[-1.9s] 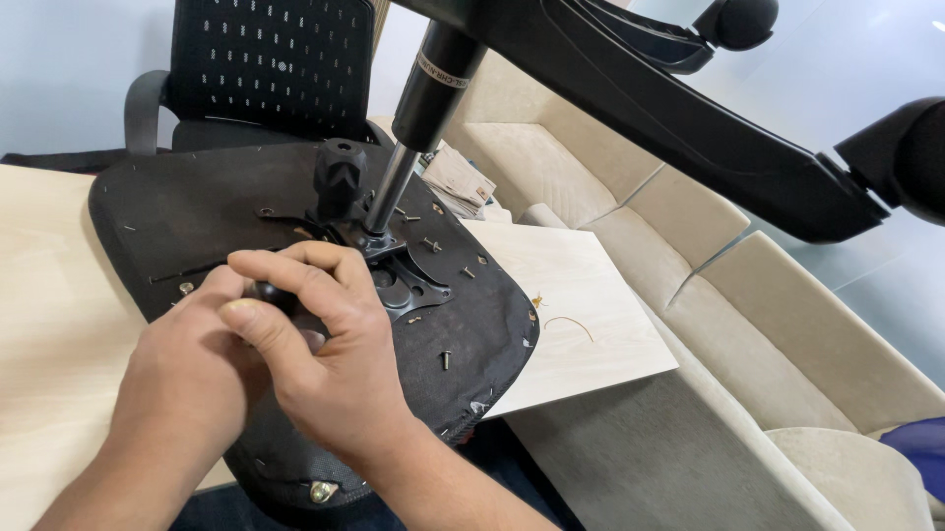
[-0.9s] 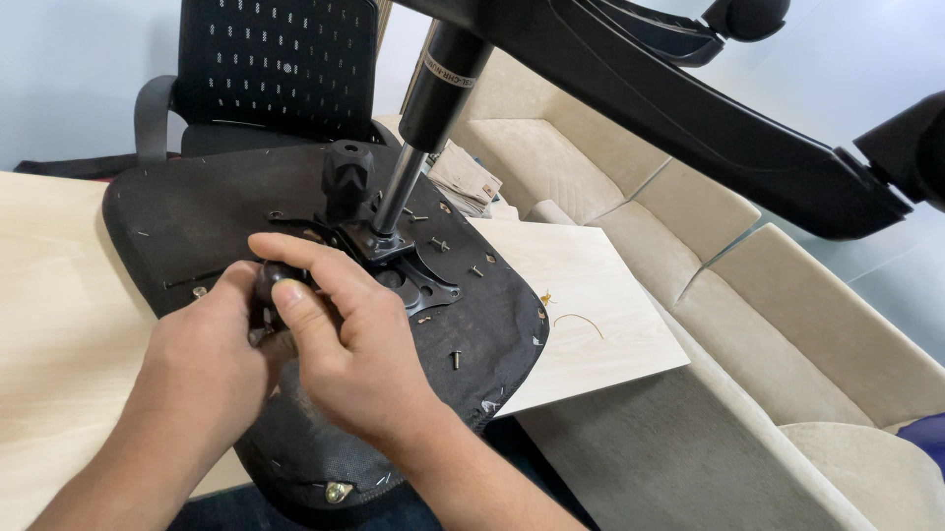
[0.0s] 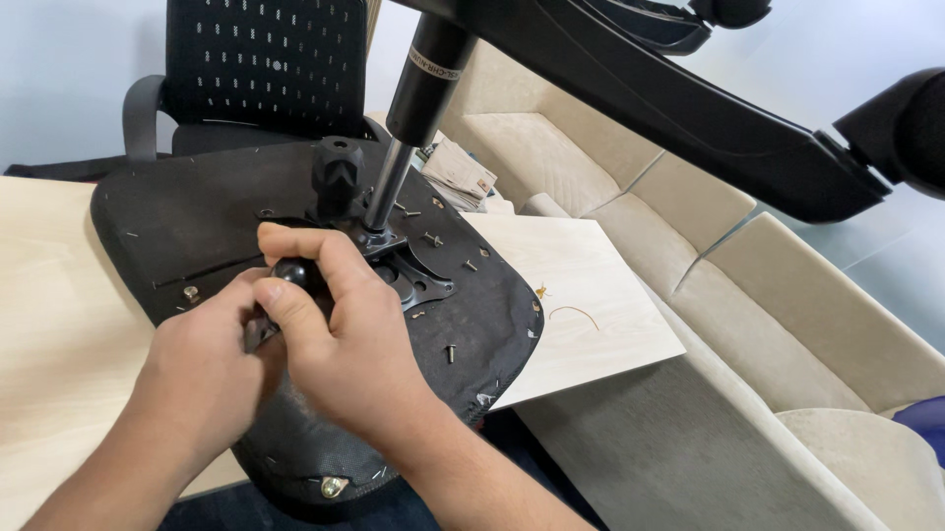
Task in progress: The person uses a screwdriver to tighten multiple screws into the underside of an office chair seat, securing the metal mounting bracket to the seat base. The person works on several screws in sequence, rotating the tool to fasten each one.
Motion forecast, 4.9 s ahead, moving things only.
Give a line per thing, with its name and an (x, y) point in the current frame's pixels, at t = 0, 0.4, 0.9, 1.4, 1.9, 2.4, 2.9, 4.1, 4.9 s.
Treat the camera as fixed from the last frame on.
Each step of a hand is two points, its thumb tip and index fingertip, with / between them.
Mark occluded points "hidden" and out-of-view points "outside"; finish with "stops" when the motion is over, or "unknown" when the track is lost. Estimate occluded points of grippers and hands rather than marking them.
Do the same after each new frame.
black-handled screwdriver: (285, 291) (283, 285) (275, 287) (274, 290) (256, 272) (287, 275) (288, 268) (256, 307) (276, 317)
left hand: (296, 329)/(286, 283) (297, 324)/(277, 286) (298, 311)/(274, 282) (304, 319)/(280, 287) (293, 327)/(270, 290) (306, 320)/(287, 285) (318, 309)/(285, 278) (283, 323)/(279, 285) (309, 330)/(287, 324)
right hand: (269, 286)/(270, 240) (281, 282)/(270, 237) (269, 275)/(254, 230) (275, 257)/(255, 230) (249, 281)/(236, 240) (279, 275)/(279, 229) (287, 260)/(268, 222) (238, 244)/(215, 238) (258, 284)/(303, 274)

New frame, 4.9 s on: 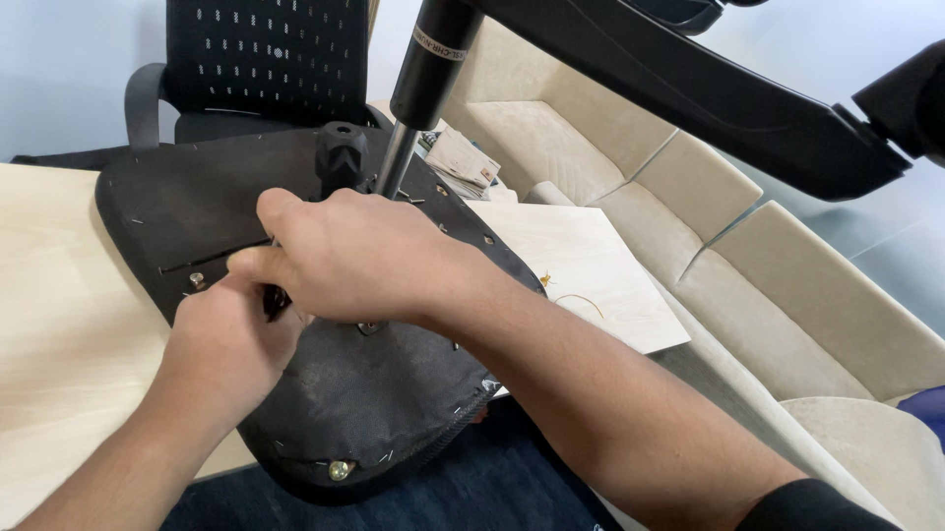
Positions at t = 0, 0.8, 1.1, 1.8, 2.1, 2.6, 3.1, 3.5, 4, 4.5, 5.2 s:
black-handled screwdriver: (275, 298) (277, 303) (273, 313) (264, 312) (266, 296) (304, 274) (425, 275) (447, 303) (400, 375) (399, 373) (413, 365)
black office chair seat with wheeled base: (350, 236) (350, 236) (350, 236) (350, 236) (350, 236) (350, 236) (350, 236) (350, 236) (339, 248) stops
left hand: (308, 312)/(286, 307) (304, 327)/(273, 315) (308, 331)/(283, 309) (294, 339)/(270, 323) (264, 368)/(254, 359) (264, 356)/(258, 350) (276, 329)/(273, 315) (239, 307)/(235, 293) (173, 336)/(139, 327) (210, 337)/(199, 354) (220, 363)/(207, 365)
right hand: (256, 263)/(301, 255) (278, 316)/(255, 308) (263, 293)/(293, 284) (277, 347)/(266, 309) (277, 328)/(248, 276) (296, 273)/(300, 219) (469, 248)/(476, 238) (496, 284)/(499, 278) (478, 356)/(452, 369) (468, 370)/(453, 382) (477, 341)/(474, 358)

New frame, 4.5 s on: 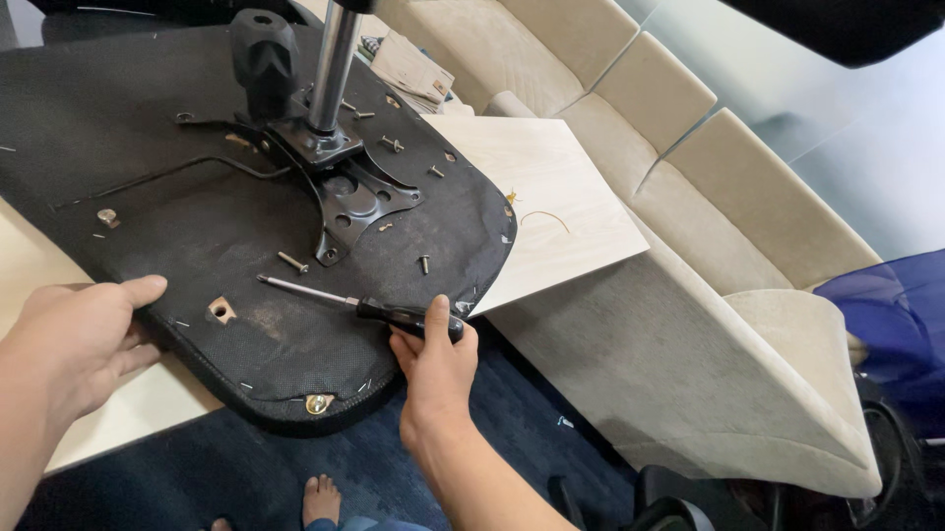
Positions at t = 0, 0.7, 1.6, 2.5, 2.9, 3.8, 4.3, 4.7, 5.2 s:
black-handled screwdriver: (372, 308) (385, 300) (429, 254) (427, 305) (444, 279) (450, 246) (469, 224) (421, 226) (343, 245)
black office chair seat with wheeled base: (291, 177) (300, 175) (310, 167) (313, 171) (306, 168) (292, 176) stops
left hand: (152, 284)/(143, 304) (170, 312)/(155, 314) (199, 333)/(172, 334) (98, 269)/(93, 279) (87, 286)/(82, 302) (152, 370)/(16, 372) (337, 299)/(306, 278) (269, 318)/(256, 301) (299, 318)/(292, 312)
right hand: (443, 301)/(429, 314) (451, 271)/(449, 289) (487, 220)/(481, 238) (495, 282)/(483, 301) (507, 249)/(496, 271) (504, 214)/(496, 236) (537, 201)/(521, 219) (453, 159)/(459, 148) (342, 214)/(373, 183)

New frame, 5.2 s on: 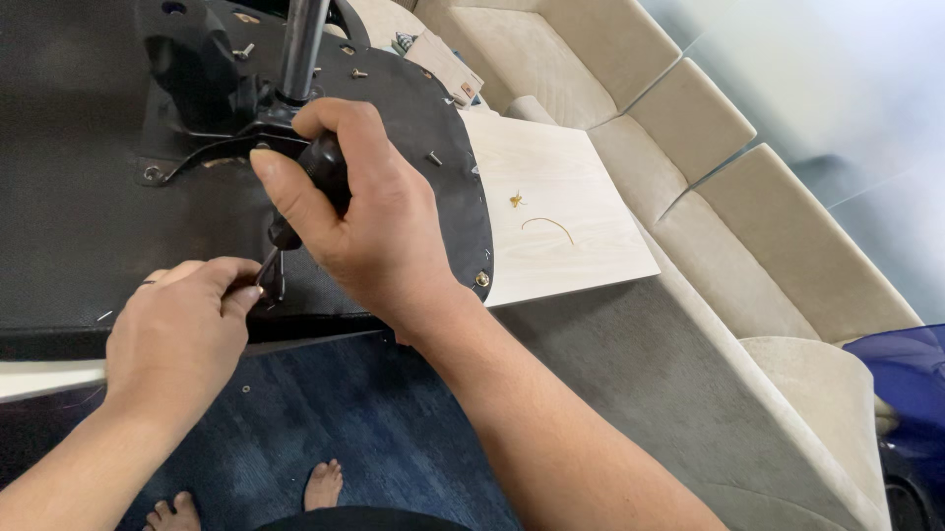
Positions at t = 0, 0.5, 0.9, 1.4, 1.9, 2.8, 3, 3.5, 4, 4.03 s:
black-handled screwdriver: (295, 211) (277, 194) (264, 197) (246, 209) (247, 185) (261, 174) (267, 196) (265, 186) (272, 182) (273, 182)
left hand: (254, 285)/(253, 280) (259, 293)/(253, 287) (261, 295)/(249, 283) (265, 292)/(251, 289) (274, 246)/(277, 203) (303, 183)/(278, 119) (268, 190)/(236, 139) (272, 202)/(225, 142) (267, 217)/(236, 159) (274, 217)/(247, 154)
right hand: (265, 165)/(309, 139) (271, 184)/(248, 142) (209, 194)/(188, 124) (203, 134)/(217, 110) (254, 123)/(264, 62) (265, 121)/(255, 108) (253, 134)/(258, 113) (258, 146)/(257, 111) (251, 152)/(255, 128) (249, 150)/(255, 128)

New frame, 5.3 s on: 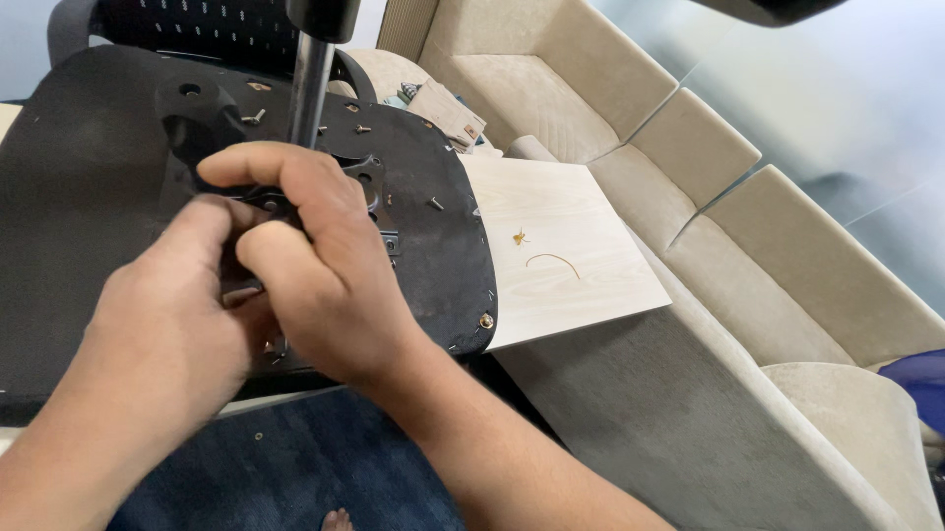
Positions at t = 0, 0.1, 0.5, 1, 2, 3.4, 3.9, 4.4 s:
black-handled screwdriver: (242, 273) (253, 235) (271, 242) (256, 229) (250, 251) (241, 222) (247, 230) (239, 242)
brass-headed screw: (269, 348) (269, 348) (269, 349) (261, 355) (264, 350) (256, 331) (249, 337) (232, 340)
left hand: (279, 295)/(255, 243) (255, 247)/(245, 229) (276, 304)/(247, 269) (272, 285)/(230, 218) (263, 282)/(251, 232) (278, 230)/(269, 180) (280, 257)/(284, 205) (268, 278)/(246, 232)
right hand: (267, 233)/(224, 183) (242, 249)/(207, 199) (260, 232)/(210, 220) (217, 226)/(190, 199) (221, 221)/(207, 170) (259, 172)/(236, 164) (247, 192)/(241, 169) (236, 194)/(221, 176)

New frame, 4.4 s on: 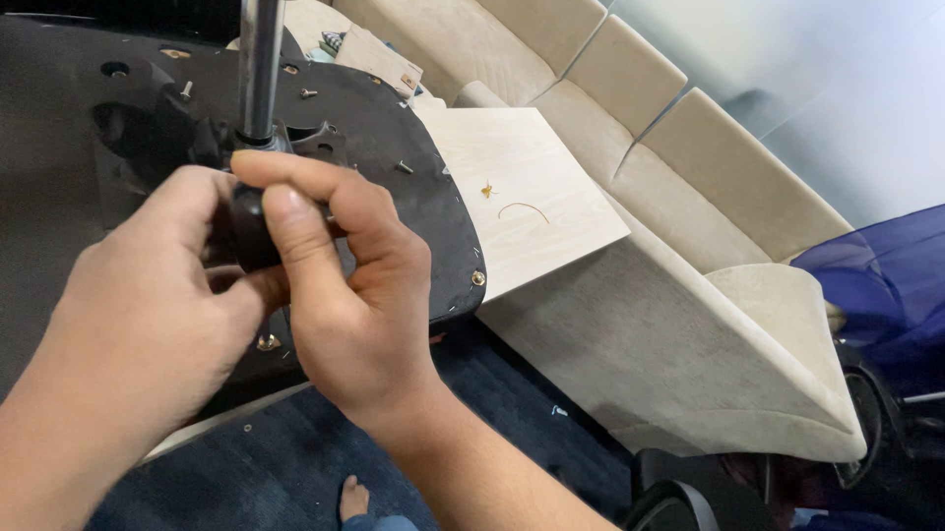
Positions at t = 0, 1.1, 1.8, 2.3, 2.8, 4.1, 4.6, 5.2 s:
black-handled screwdriver: (255, 243) (243, 257) (302, 252) (267, 234) (229, 253) (268, 268) (267, 294) (283, 300)
brass-headed screw: (267, 342) (254, 353) (253, 354) (253, 355) (251, 353) (284, 360) (293, 365) (324, 371)
left hand: (277, 274)/(242, 229) (285, 276)/(257, 234) (324, 274)/(299, 220) (298, 247)/(269, 193) (264, 274)/(246, 216) (292, 282)/(255, 233) (291, 286)/(254, 242) (299, 288)/(252, 246)
right hand: (271, 199)/(248, 181) (230, 214)/(259, 191) (332, 196)/(301, 177) (300, 183)/(267, 157) (216, 182)/(219, 159) (279, 226)/(271, 199) (274, 255)/(267, 226) (335, 272)/(297, 228)

